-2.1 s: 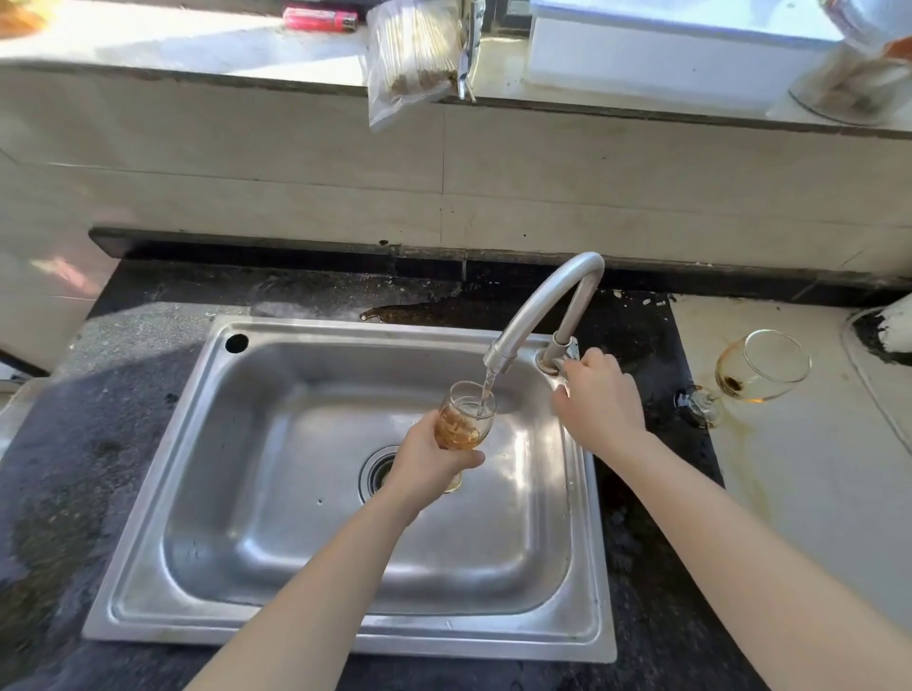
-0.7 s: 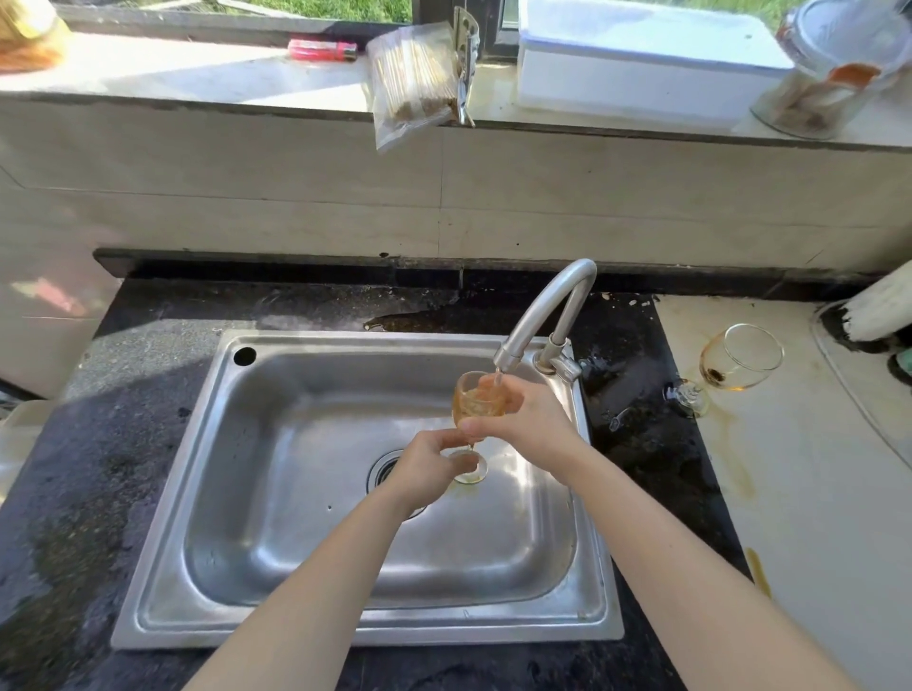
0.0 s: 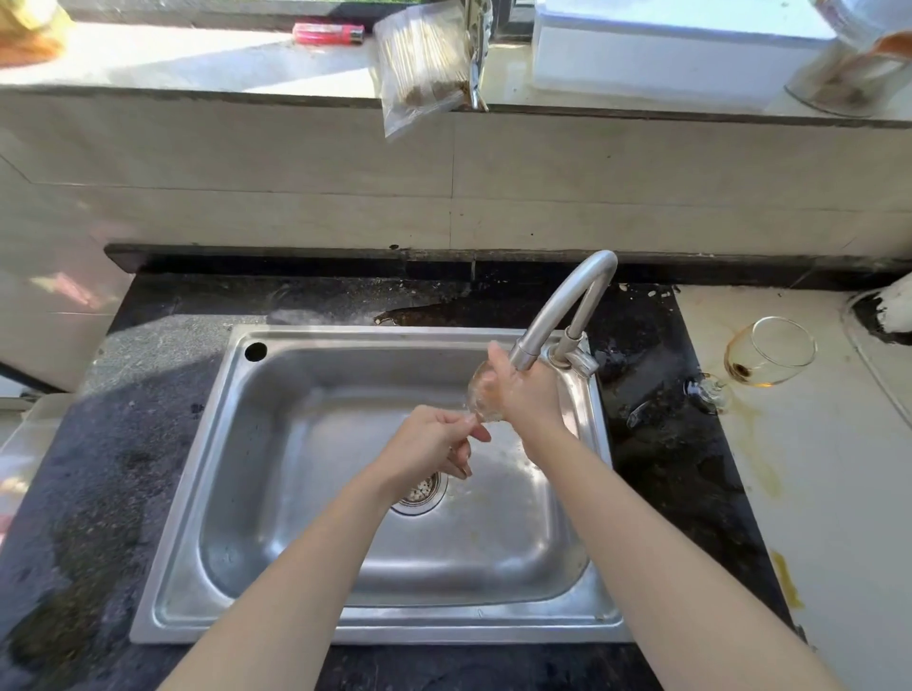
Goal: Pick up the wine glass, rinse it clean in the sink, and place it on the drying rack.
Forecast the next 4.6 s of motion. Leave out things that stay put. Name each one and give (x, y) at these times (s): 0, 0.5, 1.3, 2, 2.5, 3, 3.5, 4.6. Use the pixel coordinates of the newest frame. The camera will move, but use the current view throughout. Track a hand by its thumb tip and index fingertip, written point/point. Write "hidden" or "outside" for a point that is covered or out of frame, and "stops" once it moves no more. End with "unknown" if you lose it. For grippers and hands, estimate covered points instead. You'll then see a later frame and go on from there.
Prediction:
small wine glass: (487, 398) (484, 402) (525, 427) (510, 403) (475, 411) (476, 414) (504, 406) (496, 393)
left hand: (475, 417)/(487, 443) (461, 398)/(459, 428) (529, 361)/(520, 392) (501, 416)/(499, 427) (459, 446)/(462, 435) (484, 462)/(473, 448) (484, 357)/(484, 376) (485, 422)/(489, 441)
right hand: (489, 344)/(495, 375) (500, 372)/(489, 378) (540, 414)/(533, 430) (536, 355)/(543, 385) (483, 351)/(475, 399) (465, 372)/(495, 414) (529, 364)/(518, 377) (527, 361)/(515, 369)

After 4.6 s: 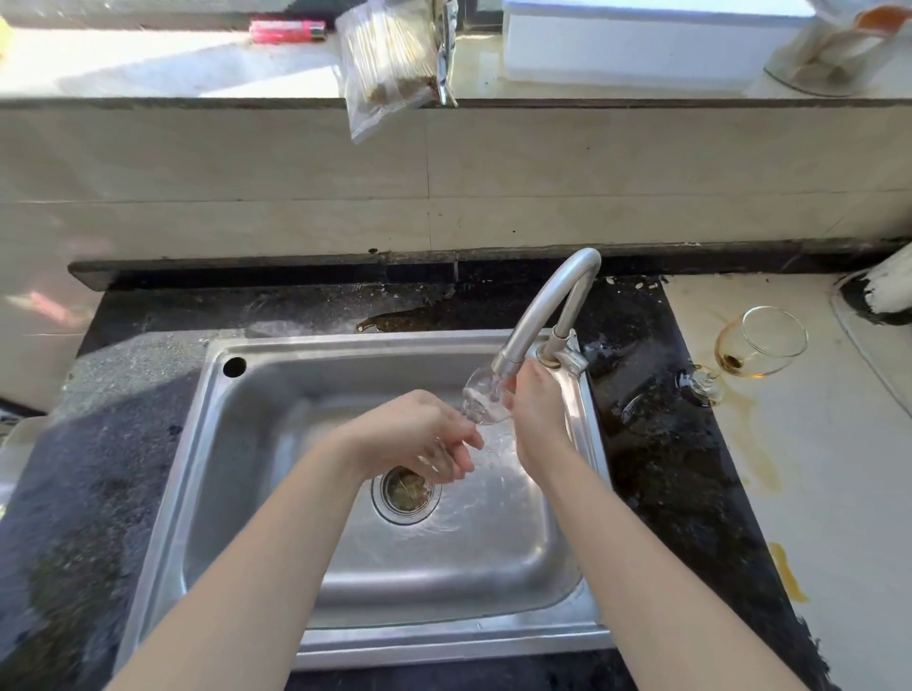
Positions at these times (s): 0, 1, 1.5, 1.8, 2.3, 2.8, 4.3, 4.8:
small wine glass: (483, 400) (487, 424) (476, 420) (484, 428) (517, 470) (560, 526) hidden hidden
left hand: (472, 432)/(477, 451) (465, 462)/(480, 449) (463, 459)/(473, 440) (453, 465)/(464, 465) (513, 447)/(509, 461) (575, 474)/(577, 445) unknown
right hand: (513, 365)/(501, 374) (547, 381)/(550, 389) (589, 355)/(580, 358) (581, 371)/(570, 333) (506, 487)/(493, 420) (517, 542)/(518, 470) unknown

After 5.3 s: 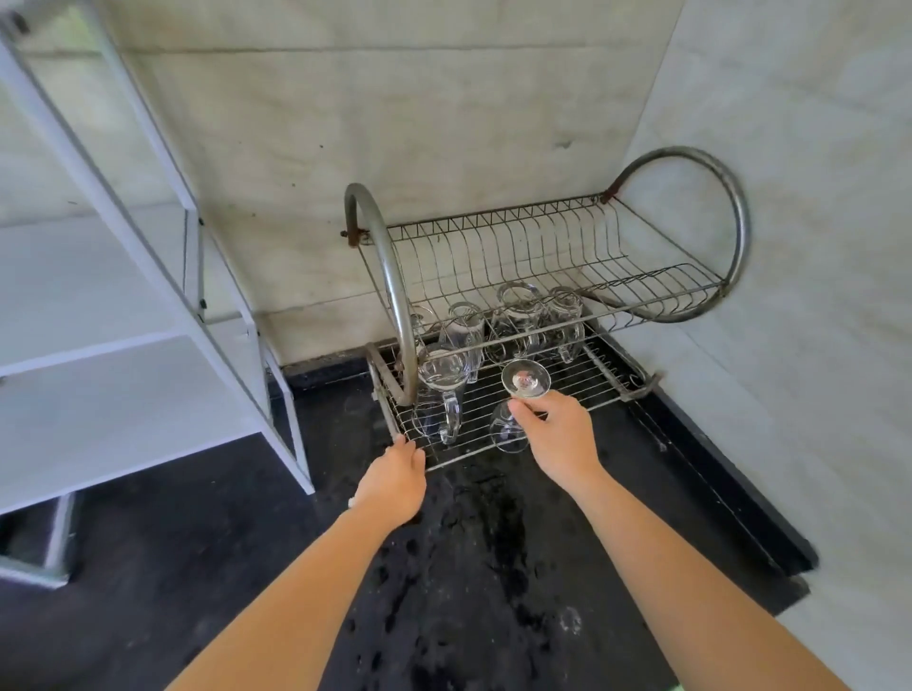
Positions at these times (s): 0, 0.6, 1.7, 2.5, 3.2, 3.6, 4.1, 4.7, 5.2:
small wine glass: (514, 416) (487, 389) (492, 386) hidden hidden hidden hidden hidden hidden
right hand: (514, 402)/(510, 413) (485, 376)/(481, 390) (476, 428)/(476, 418) outside unknown

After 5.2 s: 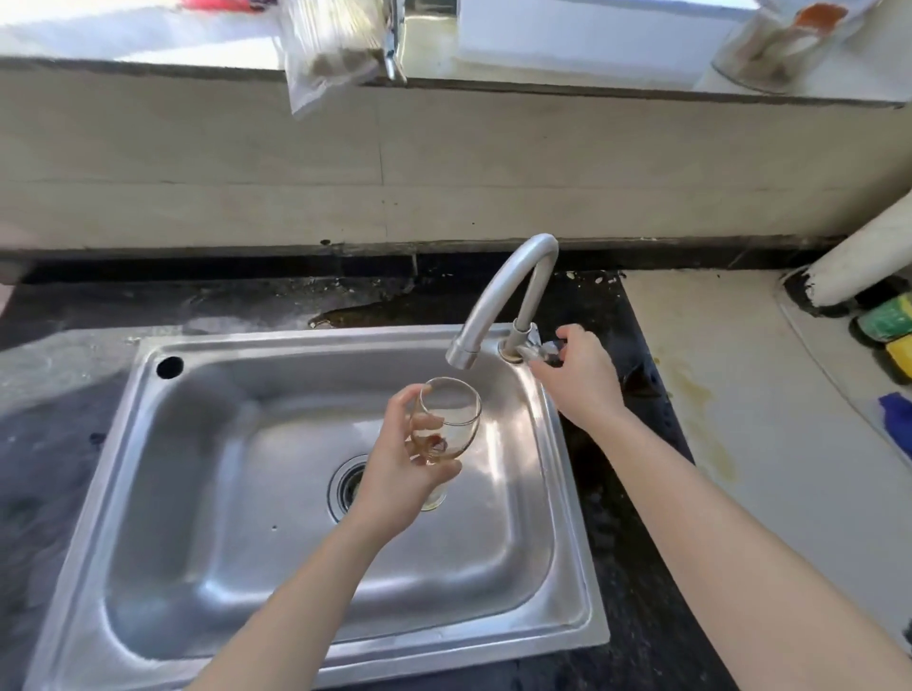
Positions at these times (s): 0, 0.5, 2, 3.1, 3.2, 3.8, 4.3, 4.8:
larger wine glass: (446, 429) (432, 424) (430, 434) (423, 404) (428, 402) (447, 424) (488, 427) (466, 411)
metal faucet handle: (549, 355) (529, 350) stops
left hand: (457, 466)/(434, 390) (446, 454)/(423, 383) (446, 473)/(452, 455) (413, 442)/(410, 470) (416, 438)/(416, 463) (416, 384)/(431, 404) (490, 344)/(474, 384) (446, 407)/(449, 414)
right hand: (531, 357)/(549, 340) (544, 354)/(536, 351) (411, 438)/(434, 399) (405, 356)/(420, 366) (424, 348)/(437, 359) (468, 365)/(457, 385) (497, 402)/(480, 426) (503, 371)/(494, 397)

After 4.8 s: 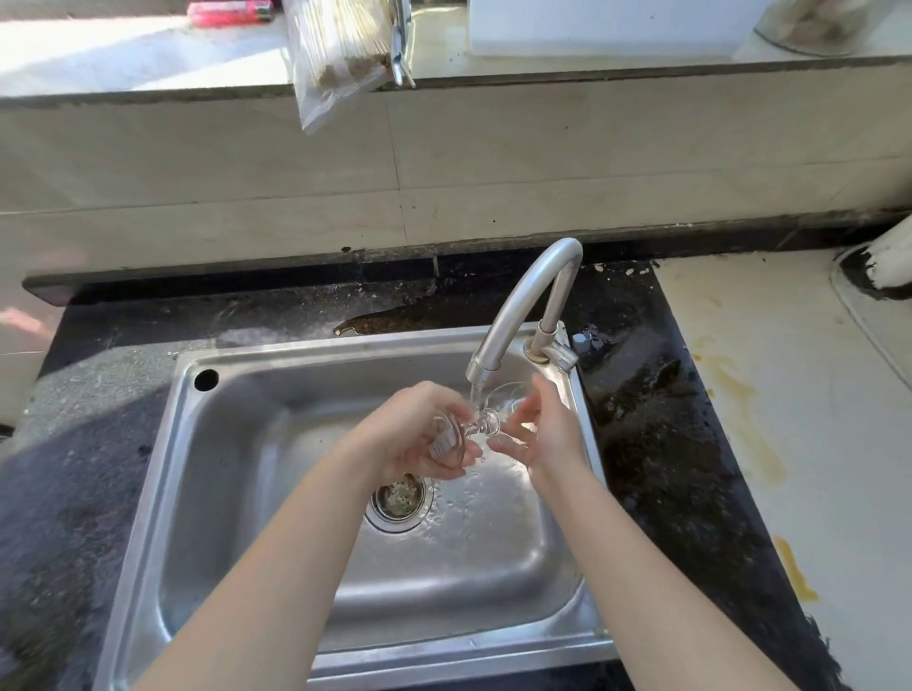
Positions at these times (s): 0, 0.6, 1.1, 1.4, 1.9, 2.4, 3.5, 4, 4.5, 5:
larger wine glass: (492, 419) (442, 429) (477, 429) (466, 447) (455, 437) (460, 426) (450, 426) (476, 499) (495, 513) (519, 514)
left hand: (471, 419)/(474, 425) (447, 474)/(444, 479) (481, 474)/(485, 473) (483, 481)/(485, 487) (463, 475)/(466, 481) (487, 415)/(485, 449) (481, 432)/(481, 445) (475, 487)/(474, 520) (489, 465)/(494, 464) (449, 457)/(463, 441)
right hand: (529, 376)/(521, 403) (428, 387)/(451, 375) (438, 442)/(467, 395) (432, 456)/(458, 408) (419, 419)/(447, 387) (525, 410)/(525, 420) (573, 368)/(563, 326) (497, 512)/(465, 442) (473, 509)/(467, 488) (510, 484)/(503, 496)

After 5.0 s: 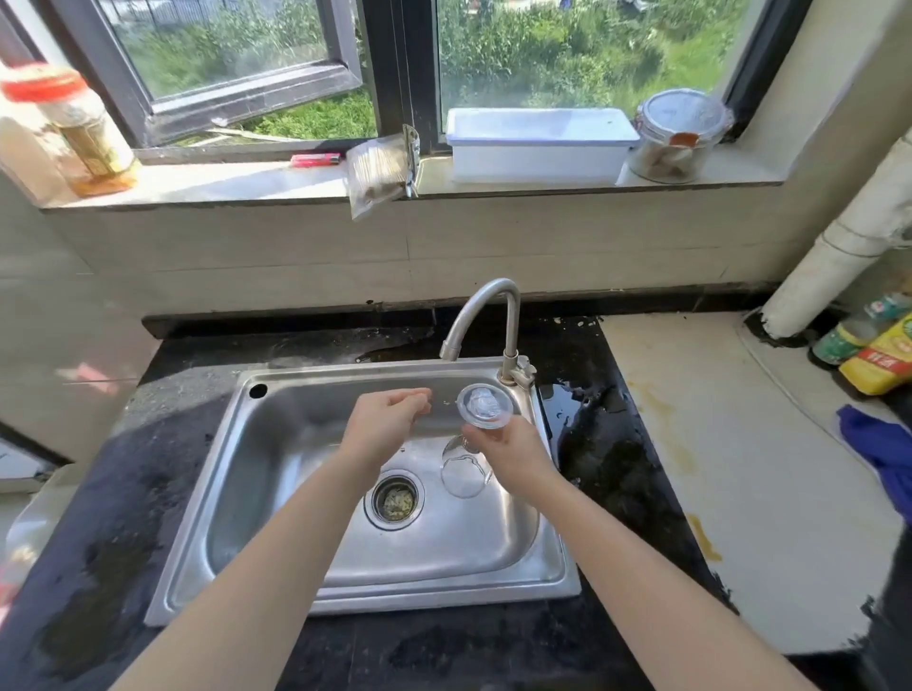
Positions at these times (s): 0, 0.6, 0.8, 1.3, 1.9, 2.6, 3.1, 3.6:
larger wine glass: (472, 449) (524, 527) (656, 655) hidden hidden hidden hidden hidden
left hand: (424, 397)/(435, 393) (450, 479)/(458, 442) (581, 546)/(591, 510) outside unknown
right hand: (466, 428)/(461, 436) (524, 507)/(524, 528) (676, 621)/(663, 633) unknown

